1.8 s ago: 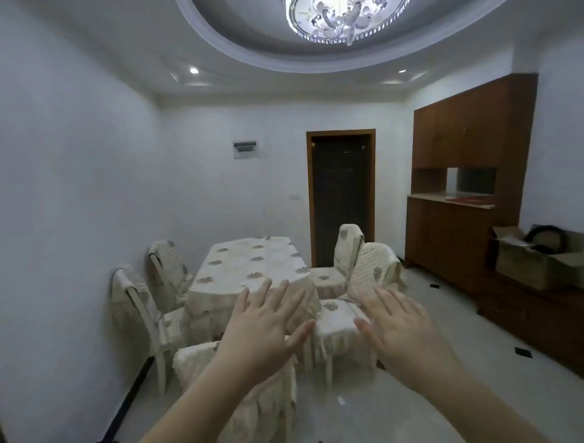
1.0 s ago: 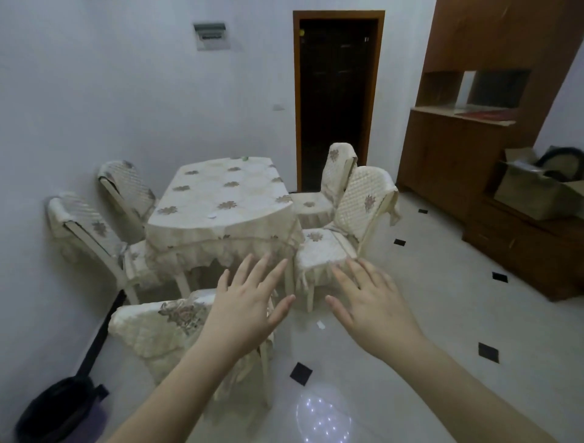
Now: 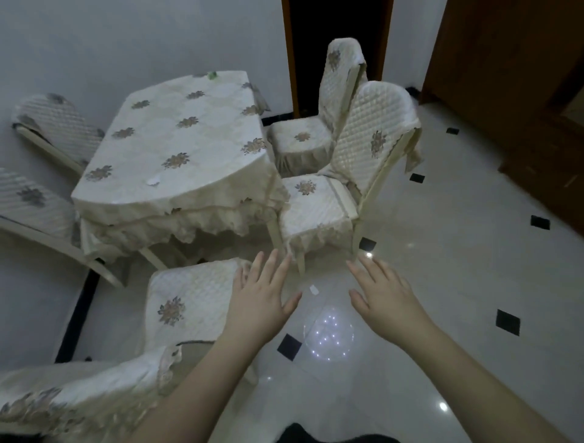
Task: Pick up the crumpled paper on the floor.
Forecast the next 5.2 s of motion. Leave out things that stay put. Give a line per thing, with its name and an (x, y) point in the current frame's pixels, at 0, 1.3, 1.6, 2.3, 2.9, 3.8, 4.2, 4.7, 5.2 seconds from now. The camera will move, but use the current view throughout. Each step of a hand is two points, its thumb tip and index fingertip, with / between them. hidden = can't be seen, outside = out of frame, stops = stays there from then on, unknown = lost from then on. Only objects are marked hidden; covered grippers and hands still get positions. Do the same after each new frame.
crumpled white paper: (314, 290) hidden hidden hidden hidden hidden hidden (213, 147) (201, 138)
left hand: (300, 289)/(286, 255) (296, 237)/(287, 235) (296, 266)/(288, 262) (294, 283)/(286, 277) (306, 266)/(297, 262) (260, 172)/(248, 169) (216, 178)/(203, 174) (173, 182)/(164, 179) (162, 176)/(152, 179)
right hand: (357, 289)/(349, 257) (313, 251)/(306, 240) (312, 272)/(307, 263) (314, 292)/(313, 292) (311, 263)/(311, 265) (281, 160)/(284, 162) (239, 144)/(242, 153) (204, 141)/(199, 152) (194, 132)/(188, 143)

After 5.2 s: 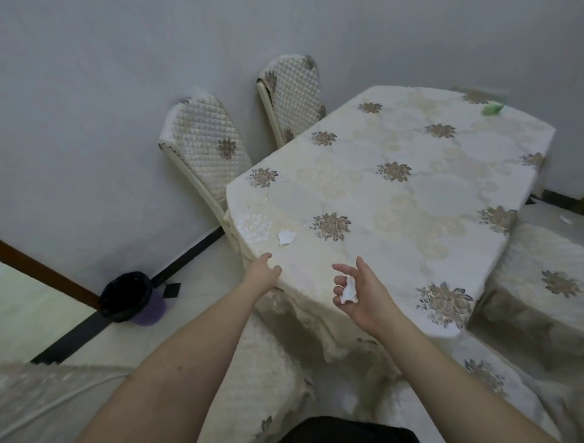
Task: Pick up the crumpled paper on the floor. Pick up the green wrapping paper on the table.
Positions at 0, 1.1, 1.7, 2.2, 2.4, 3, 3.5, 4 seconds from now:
crumpled white paper: (349, 290) (340, 259) (435, 320) outside hidden hidden hidden hidden
crumpled white paper: (287, 237) hidden (395, 268) outside outside hidden hidden hidden
left hand: (277, 266)/(270, 253) (282, 242)/(286, 241) (404, 259)/(411, 262) outside unknown
right hand: (353, 259)/(331, 269) (345, 234)/(327, 241) (465, 291)/(434, 286) outside unknown

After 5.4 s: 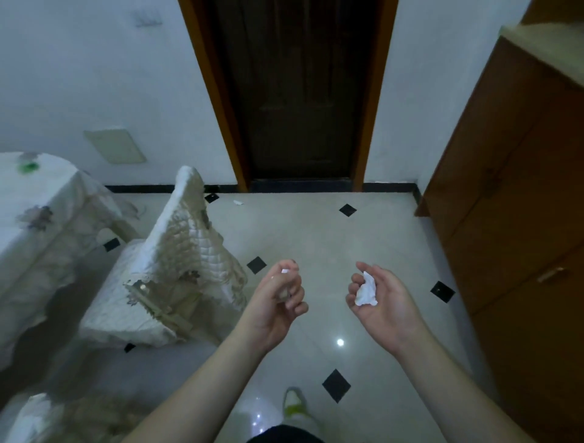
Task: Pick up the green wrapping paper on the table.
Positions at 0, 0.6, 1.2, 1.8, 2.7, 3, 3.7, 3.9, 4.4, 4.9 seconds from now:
crumpled white paper: (367, 290) (293, 174) (293, 124) (251, 103) (209, 87) (201, 86) hidden hidden hidden hidden
crumpled white paper: (285, 284) (232, 185) (248, 127) (219, 112) (179, 88) (175, 85) (181, 138) (187, 153) (209, 187) (212, 185)
left hand: (302, 277)/(294, 271) (238, 176)/(237, 172) (249, 118)/(250, 121) (214, 105)/(218, 105) (177, 83)/(180, 84) (173, 81)/(174, 83) (180, 136)/(182, 134) (184, 151)/(186, 149) (207, 186)/(209, 184) (208, 184)/(211, 182)
right hand: (363, 267)/(355, 265) (287, 161)/(283, 162) (287, 114)/(283, 118) (246, 94)/(241, 98) (202, 82)/(200, 86) (194, 83)/(193, 88) (207, 147)/(208, 150) (217, 167)/(218, 167) (240, 199)/(231, 198) (237, 203)/(238, 202)

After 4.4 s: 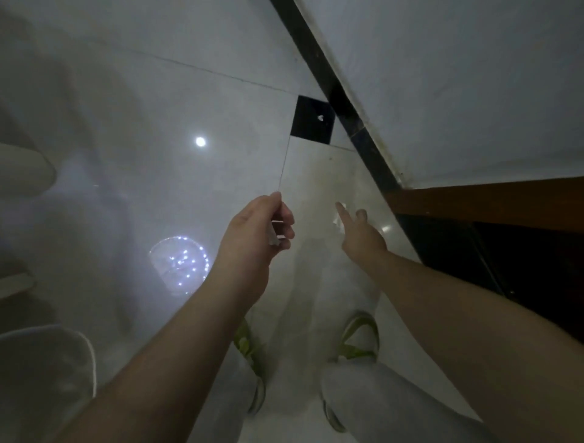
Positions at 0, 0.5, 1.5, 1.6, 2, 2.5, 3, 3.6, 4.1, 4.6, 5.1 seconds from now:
crumpled white paper: (274, 235) (296, 232) hidden hidden hidden hidden hidden hidden hidden hidden hidden
small white paper scrap: (339, 219) (333, 236) hidden hidden hidden hidden hidden hidden hidden hidden hidden
left hand: (279, 201)/(288, 221) (293, 196)/(309, 214) unknown
right hand: (351, 239)/(341, 203) (332, 239)/(339, 232) unknown

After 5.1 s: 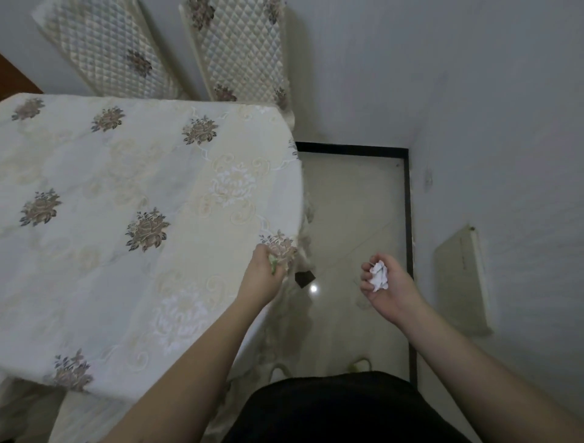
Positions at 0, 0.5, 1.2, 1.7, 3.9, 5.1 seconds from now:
crumpled white paper: (378, 279) (431, 262) (404, 259) hidden hidden hidden
green wrapping paper: (275, 264) (332, 249) (348, 223) (356, 250) (326, 219) (278, 213)
clear plastic wrapper: (364, 298) (364, 298) (364, 298) (364, 298) (402, 227) (338, 167)
left hand: (281, 262)/(274, 259) (349, 251)/(342, 251) (358, 222)/(355, 230) (364, 248)/(363, 253) (339, 213)/(337, 224) (267, 188)/(278, 202)
right hand: (369, 255)/(373, 262) (419, 231)/(432, 248) (401, 241)/(400, 247) (388, 264)/(382, 264) (399, 212)/(398, 218) (330, 150)/(326, 151)

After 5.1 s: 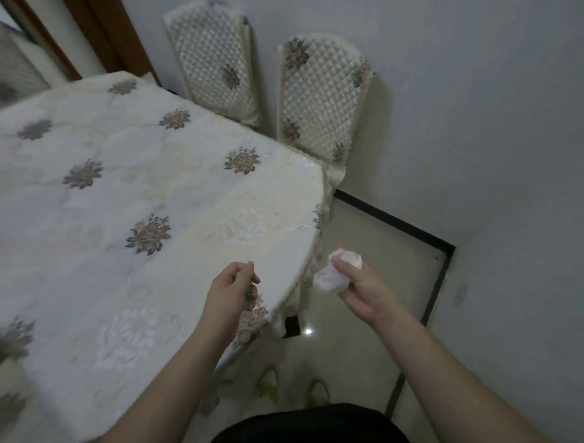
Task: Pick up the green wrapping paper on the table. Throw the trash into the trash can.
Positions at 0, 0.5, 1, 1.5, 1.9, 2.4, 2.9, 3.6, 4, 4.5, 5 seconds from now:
green wrapping paper: (249, 295) (107, 430) outside hidden hidden hidden hidden hidden hidden outside outside
clear plastic wrapper: (336, 272) (197, 316) outside outside outside hidden hidden hidden outside outside outside
left hand: (251, 264)/(255, 283) (93, 389)/(107, 408) outside unknown
right hand: (329, 256)/(331, 249) (182, 313)/(181, 311) outside outside unknown

